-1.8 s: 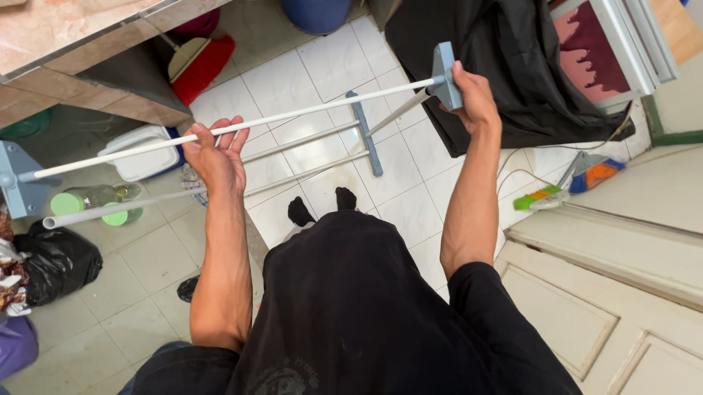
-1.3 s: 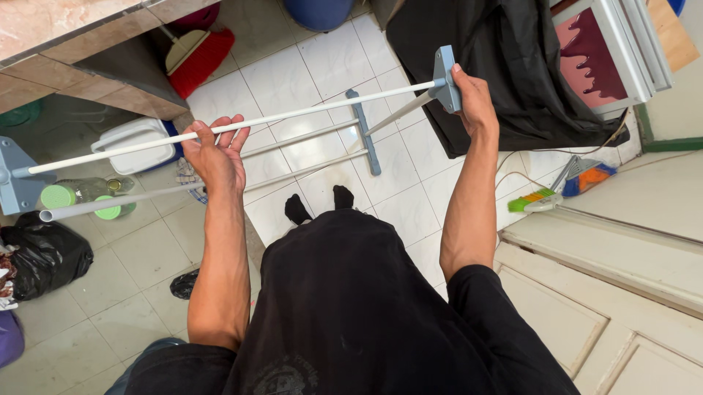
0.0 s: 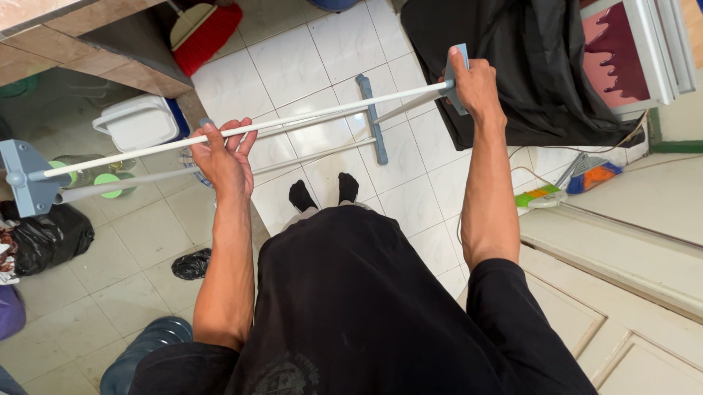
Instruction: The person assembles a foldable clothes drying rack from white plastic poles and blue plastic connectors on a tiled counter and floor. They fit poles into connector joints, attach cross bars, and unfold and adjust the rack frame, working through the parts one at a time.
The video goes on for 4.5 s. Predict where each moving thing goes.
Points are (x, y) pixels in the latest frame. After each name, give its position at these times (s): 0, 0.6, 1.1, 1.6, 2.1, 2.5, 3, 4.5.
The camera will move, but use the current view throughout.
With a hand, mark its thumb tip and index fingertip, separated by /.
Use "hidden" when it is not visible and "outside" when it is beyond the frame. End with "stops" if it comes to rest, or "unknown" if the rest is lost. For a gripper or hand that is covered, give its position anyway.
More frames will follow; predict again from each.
white drying rack frame with blue connectors: (258, 126) (258, 119) (266, 125) (250, 123) (266, 109) (266, 110) (266, 103) (275, 102)
left hand: (207, 125)/(211, 127) (206, 119)/(211, 121) (216, 127)/(220, 127) (227, 118)/(228, 119) (252, 117)/(249, 111) (185, 184)/(182, 181) (132, 150)/(105, 157) (124, 154)/(128, 160)
right hand: (454, 45)/(447, 80) (453, 50)/(453, 81) (450, 63)/(455, 89) (414, 52)/(434, 34) (156, 146)/(148, 132) (164, 137)/(166, 131) (157, 139)/(168, 133) (154, 145)/(167, 140)

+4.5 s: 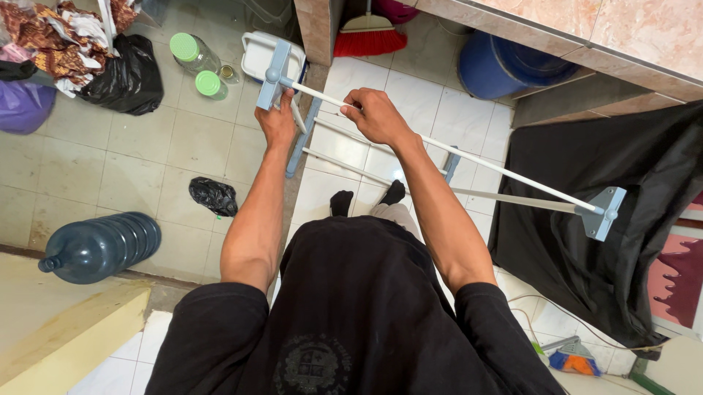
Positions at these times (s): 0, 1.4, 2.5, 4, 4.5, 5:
white drying rack frame with blue connectors: (439, 145) (441, 144) (441, 148) (437, 160) (440, 156) (430, 150)
left hand: (291, 88)/(286, 93) (291, 92)/(281, 86) (285, 38)/(294, 74) (277, 33)/(267, 66) (270, 34)/(266, 69) (256, 53)/(271, 52)
right hand: (341, 109)/(347, 110) (346, 108)/(351, 107) (346, 114)/(348, 112) (633, 216)/(611, 227) (641, 211)/(593, 226) (625, 202)/(582, 216)

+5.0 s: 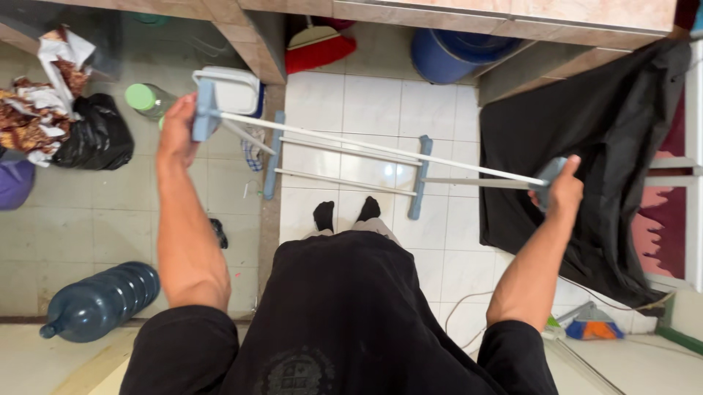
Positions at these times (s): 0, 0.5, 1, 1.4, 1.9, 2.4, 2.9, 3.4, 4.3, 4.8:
white drying rack frame with blue connectors: (376, 148) (399, 155) (432, 188) (432, 188) (415, 190) (410, 178) (449, 182) (467, 177) (531, 171) (531, 171)
left hand: (187, 97)/(202, 93) (244, 87)/(235, 79) (317, 56)/(322, 73) (321, 69)/(325, 78) (287, 59)/(285, 82) (275, 71)/(270, 66) (347, 55)/(346, 45) (364, 38)/(367, 29) (352, 74)/(357, 70) (277, 57)/(285, 57)
right hand: (578, 154)/(545, 178) (592, 205)/(565, 217) (603, 308)/(589, 318) (608, 309)/(599, 314) (477, 180)/(480, 171) (369, 149)/(355, 127) (421, 146)/(414, 124) (451, 132)/(448, 115) (403, 84)/(408, 72) (334, 78)/(335, 72)

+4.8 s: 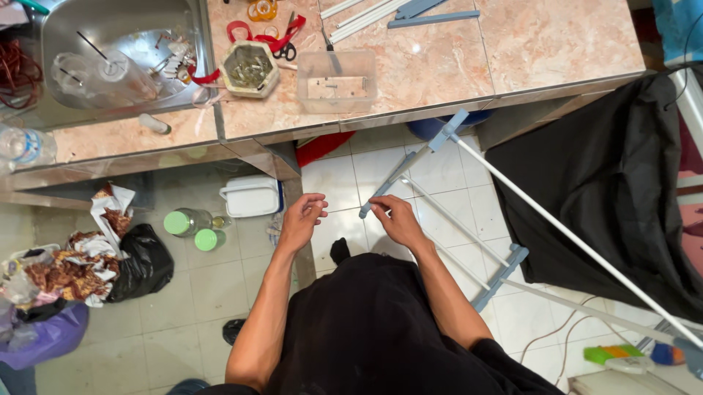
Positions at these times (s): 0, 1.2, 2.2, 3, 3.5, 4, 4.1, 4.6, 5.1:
narrow blue plastic bar: (434, 19) (434, 19) (434, 19) outside (429, 51) (391, 107) (387, 113) (374, 134) (400, 165)
left hand: (319, 202)/(324, 198) (405, 5)/(408, 6) (411, 23)/(411, 16) (406, 14)/(416, 3) (385, 76)/(389, 57) (349, 139)/(349, 119) (344, 146)/(344, 126) (338, 160)/(341, 147) (369, 191)/(371, 178)
right hand: (372, 207)/(370, 200) outside (421, 33)/(415, 37) outside (410, 41)/(418, 36) (380, 93)/(398, 81) (380, 100)/(400, 87) (366, 130)/(386, 108) (401, 166)/(406, 148)

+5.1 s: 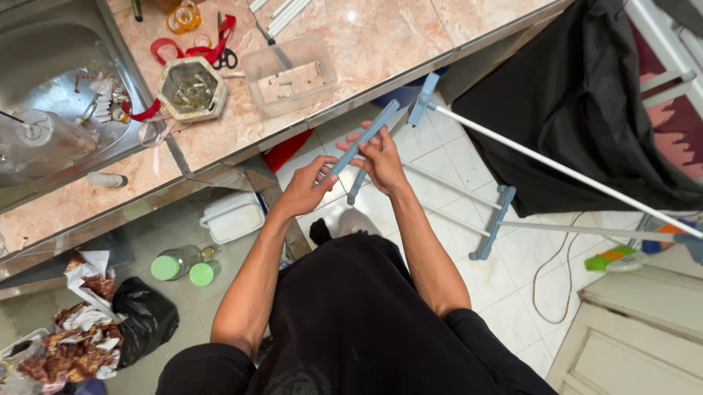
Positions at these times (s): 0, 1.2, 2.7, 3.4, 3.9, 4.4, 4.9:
narrow blue plastic bar: (364, 138) (411, 223) (374, 130) (346, 96) (349, 95) (360, 110) (407, 141)
left hand: (337, 177)/(336, 162) (398, 239)/(408, 240) (310, 78)/(314, 78) (304, 93)/(308, 89) (306, 80)/(307, 80) (333, 81)/(333, 77) (382, 110)/(382, 102)
right hand: (363, 141)/(364, 120) (417, 207)/(409, 195) (364, 107)/(357, 115) (333, 72)/(329, 83) (335, 74)/(334, 82) (347, 87)/(353, 76) (398, 117)/(396, 105)

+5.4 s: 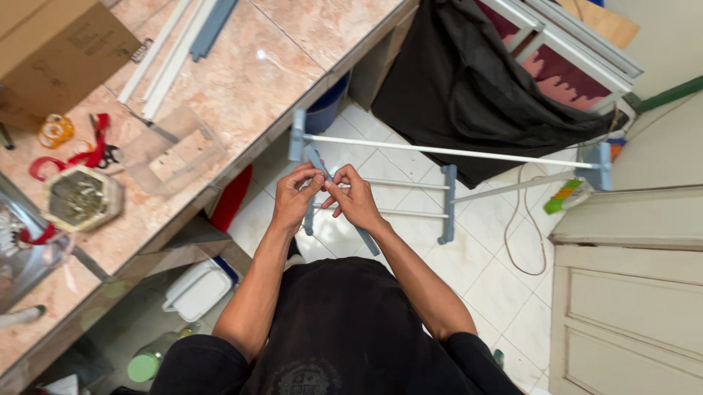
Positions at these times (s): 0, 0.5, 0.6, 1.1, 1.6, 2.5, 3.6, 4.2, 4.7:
white drying rack frame with blue connectors: (442, 151) (442, 151) (442, 151) (442, 151) (442, 151) (465, 151) (489, 163) (516, 158) (516, 158)
narrow blue plastic bar: (343, 202) (380, 226) (382, 229) (447, 221) (510, 207) (569, 258) (579, 259) (584, 249) (602, 246)
small metal screw: (301, 175) (389, 196) (399, 198) (489, 194) (562, 173) (593, 164) (589, 174) (593, 191) (595, 186)
left hand: (324, 176)/(327, 174) (385, 198)/(387, 193) (396, 197)/(397, 193) (484, 192)/(482, 194) (544, 174)/(543, 166) (568, 208)/(568, 205) (595, 222)/(577, 207) (595, 210)/(589, 200) (616, 209)/(593, 197)
right hand: (327, 183)/(335, 183) (389, 205)/(394, 194) (401, 206)/(403, 191) (489, 195)/(493, 186) (566, 180)/(567, 172) (606, 163)/(597, 159) (601, 176)/(586, 171) (603, 194)/(593, 190) (604, 189)/(594, 184)

